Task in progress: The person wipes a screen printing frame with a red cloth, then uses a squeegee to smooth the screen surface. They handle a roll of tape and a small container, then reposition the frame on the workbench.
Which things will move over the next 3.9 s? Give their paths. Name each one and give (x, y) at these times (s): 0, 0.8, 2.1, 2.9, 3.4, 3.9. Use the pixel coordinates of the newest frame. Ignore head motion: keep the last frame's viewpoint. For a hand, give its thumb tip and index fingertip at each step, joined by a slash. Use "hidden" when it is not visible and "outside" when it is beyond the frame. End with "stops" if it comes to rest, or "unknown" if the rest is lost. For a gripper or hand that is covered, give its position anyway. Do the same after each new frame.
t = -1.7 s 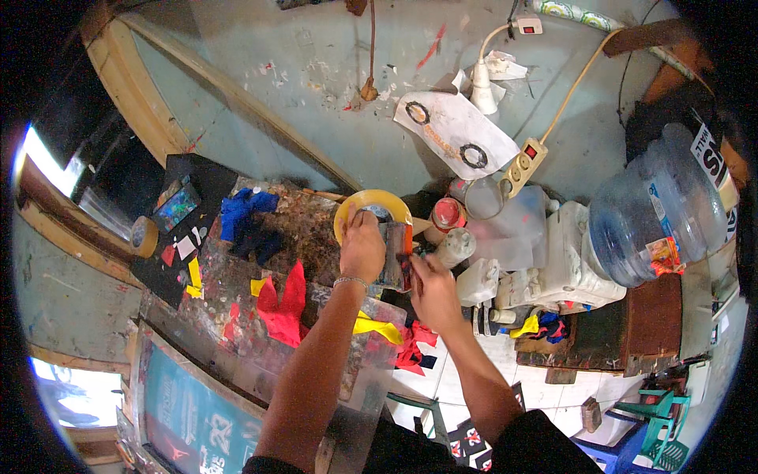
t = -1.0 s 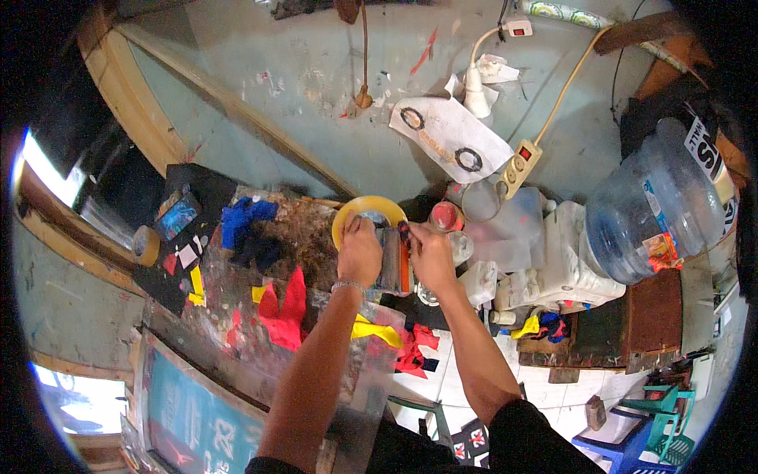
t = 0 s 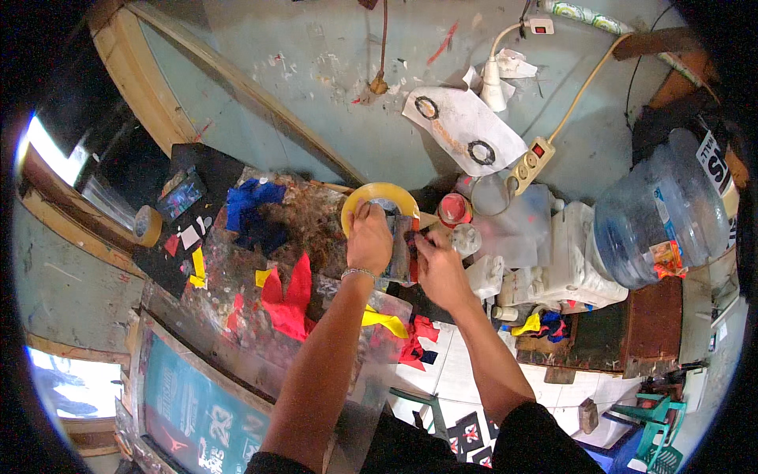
squeegee with orange blade: (402, 249) (406, 245) (397, 242) (263, 271) (219, 425) (265, 397)
small dark rag: (415, 241) (417, 222) (456, 351) (450, 295) (306, 196) (308, 225)
left hand: (379, 221)/(378, 213) (381, 220)/(380, 214) (381, 210)/(359, 205) (215, 258)/(237, 263) (178, 426)/(195, 412) (222, 390)/(235, 385)
right hand: (423, 260)/(417, 242) (422, 229)/(421, 222) (461, 347)/(453, 344) (463, 297)/(457, 286) (309, 213)/(307, 192) (321, 309)/(303, 299)

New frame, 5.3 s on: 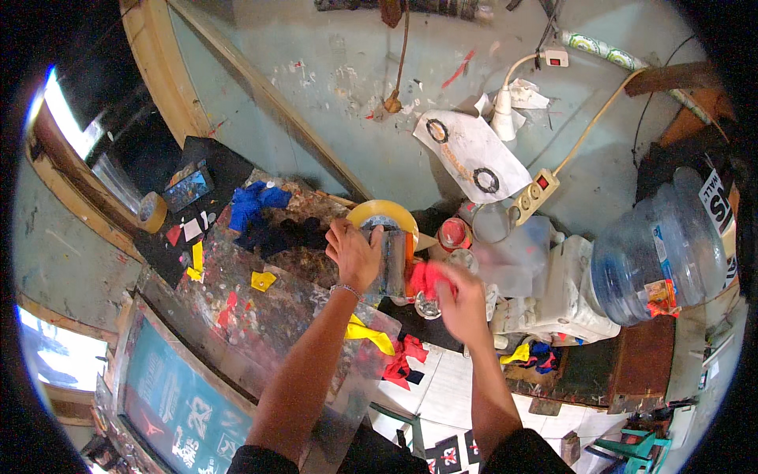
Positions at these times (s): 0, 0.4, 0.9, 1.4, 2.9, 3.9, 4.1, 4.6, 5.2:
squeegee with orange blade: (396, 263) (395, 264) (391, 261) (398, 264) (388, 255) (388, 255) (388, 256) (319, 250) (223, 307)
red cloth: (426, 280) (411, 276) (408, 282) (425, 234) (402, 237) (408, 298) (447, 320) (438, 260) (422, 248)
left hand: (381, 232)/(354, 226) (381, 233)/(352, 226) (376, 232)/(350, 227) (379, 234)/(354, 229) (379, 256)/(369, 231) (374, 262)/(368, 232) (373, 256)/(361, 226) (299, 258)/(295, 242) (200, 315)/(208, 295)
right hand: (439, 284)/(432, 264) (418, 298)/(412, 278) (418, 286)/(413, 266) (437, 216)/(438, 204) (406, 240)/(399, 223) (413, 303)/(407, 288) (450, 311)/(445, 300) (448, 258)/(446, 242) (423, 253)/(422, 242)

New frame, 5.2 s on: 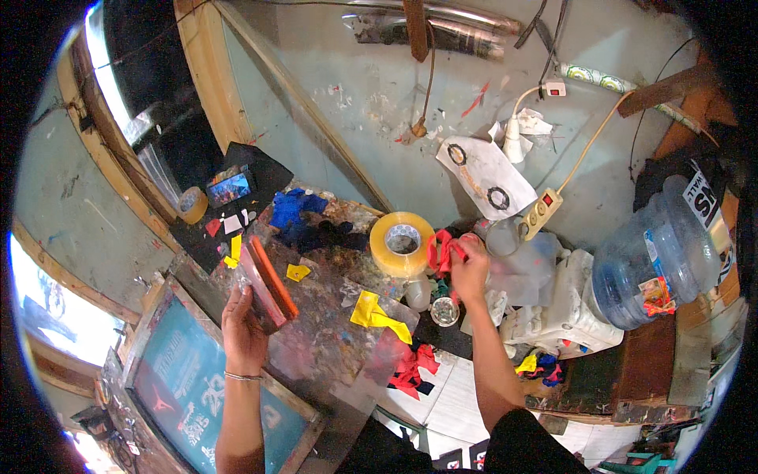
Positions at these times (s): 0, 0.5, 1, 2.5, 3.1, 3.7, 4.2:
squeegee with orange blade: (265, 284) (292, 295) (302, 301) (285, 328) (179, 345) outside outside
red cloth: (443, 251) (428, 281) (305, 299) (278, 305) (264, 426) (360, 348) (426, 297)
left hand: (244, 288)/(253, 273) (273, 301)/(277, 292) (272, 310)/(261, 294) (240, 335)/(243, 320) (160, 369)/(169, 360) outside/(178, 466) outside/(185, 466)
right hand: (444, 256)/(443, 247) (427, 273)/(421, 267) (328, 303)/(312, 285) (294, 283)/(284, 278) (266, 404)/(256, 403) (354, 310)/(359, 321) (435, 241)/(428, 260)

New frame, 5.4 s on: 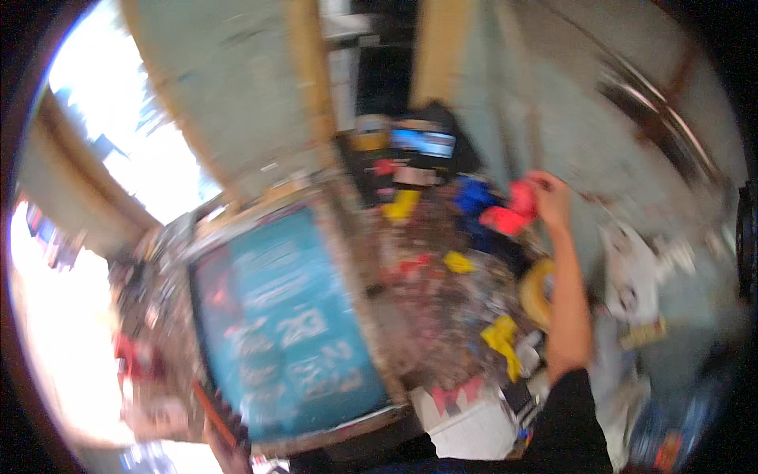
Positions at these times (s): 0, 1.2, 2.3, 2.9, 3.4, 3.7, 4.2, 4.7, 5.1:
squeegee with orange blade: (218, 418) (183, 251) (176, 255) stops
red cloth: (513, 210) (509, 226) stops
metal screw clamp: hidden hidden (166, 279) (259, 207) (282, 212) (288, 214) (275, 198) (284, 197) (284, 196)
left hand: (208, 404)/(218, 389) (171, 263)/(167, 274) (170, 277)/(172, 279) (254, 203)/(250, 202) (278, 196)/(271, 203) (282, 198)/(273, 198) (295, 204)/(280, 205) (295, 201)/(284, 206) (297, 199)/(290, 204)
right hand: (537, 191)/(534, 183) (488, 334)/(486, 317) (491, 355)/(491, 339) (326, 277)/(325, 266) (307, 243)/(309, 237) (302, 226)/(303, 222) (280, 181)/(283, 179) (270, 195)/(288, 191) (279, 192)/(286, 184)

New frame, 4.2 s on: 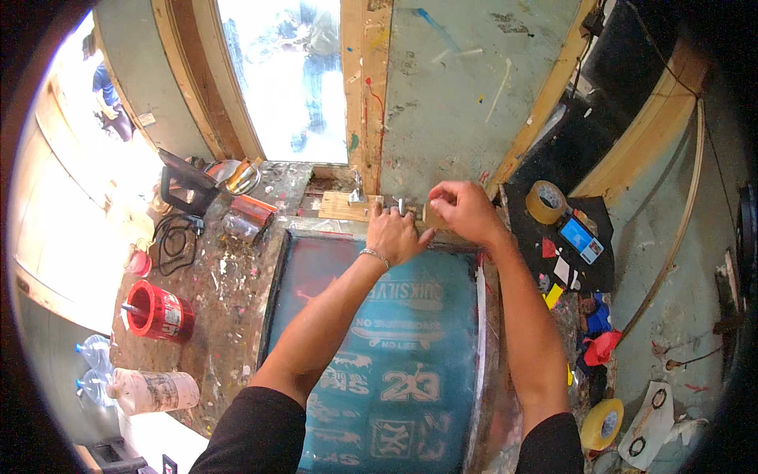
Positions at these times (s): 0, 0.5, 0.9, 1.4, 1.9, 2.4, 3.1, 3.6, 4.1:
metal screw clamp: (403, 211) (410, 213) (408, 211) (412, 209) (413, 212) (423, 212) (420, 212) (403, 218) (411, 215)
left hand: (431, 234)/(406, 222) (433, 231)/(410, 227) (434, 229)/(418, 226) (433, 229)/(418, 231) (435, 229)/(419, 230) (437, 232)/(423, 233) (432, 228)/(417, 226) (425, 234)/(410, 227) (434, 233)/(421, 225)
right hand: (434, 205)/(434, 201) (397, 204)/(417, 209) (408, 205)/(417, 198) (402, 199)/(415, 211) (396, 206)/(430, 212) (416, 208)/(426, 203) (409, 198)/(418, 215) (398, 208)/(420, 221) (407, 206)/(423, 222)

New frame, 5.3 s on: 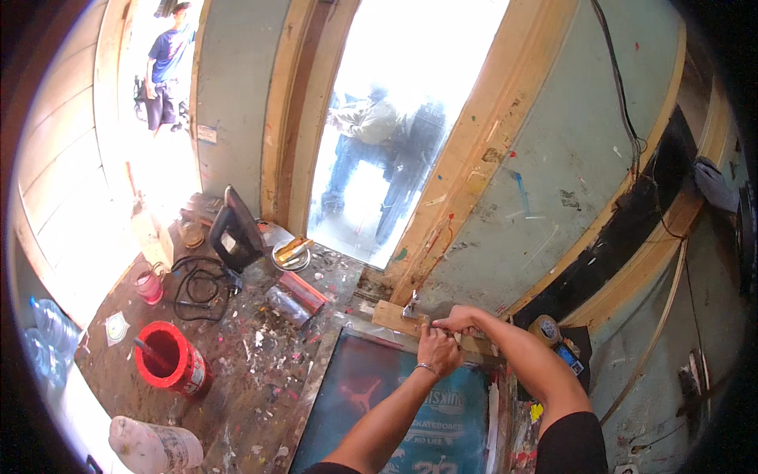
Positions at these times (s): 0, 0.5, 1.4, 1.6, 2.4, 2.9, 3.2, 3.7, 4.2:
metal screw clamp: (442, 331) (443, 345) (450, 348) (450, 348) (440, 349) stops
left hand: (460, 347)/(445, 338) (372, 415)/(364, 393) outside outside outside/(231, 473) outside/(227, 473) outside/(229, 473) outside/(221, 471) outside
right hand: (432, 325)/(453, 328) (442, 315)/(446, 313) (453, 313)/(460, 310) (452, 312)/(457, 310) (440, 313)/(440, 329) (436, 313)/(440, 329) (435, 314)/(443, 329) (446, 309)/(446, 319) outside

